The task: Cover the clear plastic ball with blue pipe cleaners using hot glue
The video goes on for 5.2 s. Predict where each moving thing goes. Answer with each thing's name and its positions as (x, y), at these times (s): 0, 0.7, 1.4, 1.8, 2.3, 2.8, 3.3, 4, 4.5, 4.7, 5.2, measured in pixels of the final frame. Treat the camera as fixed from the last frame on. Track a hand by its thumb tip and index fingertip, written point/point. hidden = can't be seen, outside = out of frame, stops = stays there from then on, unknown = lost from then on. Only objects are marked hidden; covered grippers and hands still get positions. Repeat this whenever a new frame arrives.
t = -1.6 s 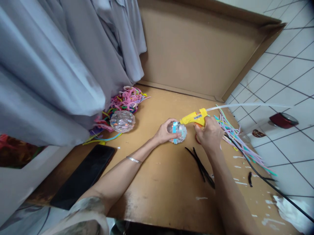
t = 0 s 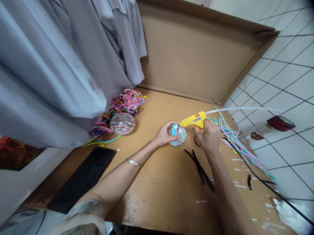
yellow hot glue gun: (195, 120) (195, 120) (195, 120) (195, 120) (195, 120) (195, 120) (200, 120) (199, 131) (199, 135) (203, 137) hidden
blue pipe cleaner: (175, 131) (174, 130) (175, 131) (174, 130) (174, 130) (175, 130) (174, 131) (174, 130) (175, 132) (176, 134) (187, 123)
right hand: (198, 127)/(199, 125) (198, 127)/(199, 125) (197, 127)/(199, 126) (198, 127)/(199, 126) (198, 127)/(199, 125) (198, 127)/(199, 125) (197, 125)/(202, 128) (199, 133)/(203, 136) (200, 138)/(207, 140) (205, 140)/(211, 141) (191, 128)/(191, 117)

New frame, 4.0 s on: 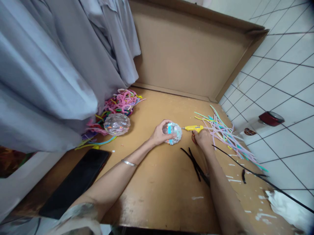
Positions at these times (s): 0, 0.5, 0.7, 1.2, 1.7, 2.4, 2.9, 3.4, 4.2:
yellow hot glue gun: (195, 129) (196, 133) (199, 135) hidden hidden (209, 142) stops
blue pipe cleaner: (170, 129) (171, 131) (172, 132) (183, 121) (189, 126) (192, 130) (192, 133) (192, 135) (191, 136)
left hand: (176, 136)/(172, 124) (177, 138)/(173, 126) (179, 140)/(175, 127) (182, 135)/(178, 123) stops
right hand: (195, 131)/(199, 134) (196, 136)/(203, 137) (201, 138)/(207, 139) (186, 126)/(186, 115) (184, 127)/(181, 128) (182, 130)/(180, 131) (183, 131)/(180, 131) (184, 132)/(181, 132) (182, 133)/(180, 134)

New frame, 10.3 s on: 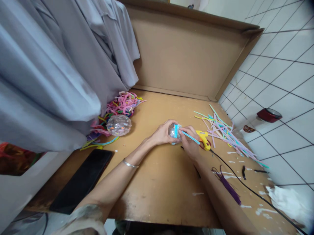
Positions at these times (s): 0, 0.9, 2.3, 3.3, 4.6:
blue pipe cleaner: (187, 135) (187, 136) (186, 137) (185, 137) (179, 147)
left hand: (180, 141)/(178, 125) (180, 141)/(179, 127) (178, 148)/(180, 128) (178, 142)/(178, 126) (175, 148)/(175, 133)
right hand: (180, 131)/(178, 131) (181, 133)/(177, 133) (180, 133)/(177, 133) (180, 132)/(177, 132) (187, 129)/(179, 126)

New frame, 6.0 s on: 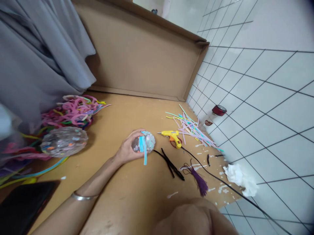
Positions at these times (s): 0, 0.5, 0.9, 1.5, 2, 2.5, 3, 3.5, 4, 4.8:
blue pipe cleaner: (145, 150) (147, 149) (150, 153) (151, 157) (151, 158) (151, 155) (150, 156) (151, 156) (149, 154) (153, 163)
left hand: (147, 152)/(144, 137) (148, 152)/(144, 136) (148, 154)/(146, 138) (150, 156)/(148, 141) (149, 157)/(148, 141) (149, 155)/(148, 140) (149, 155)/(148, 140) (149, 156)/(148, 140) (149, 155)/(147, 140) (150, 158)/(151, 149)

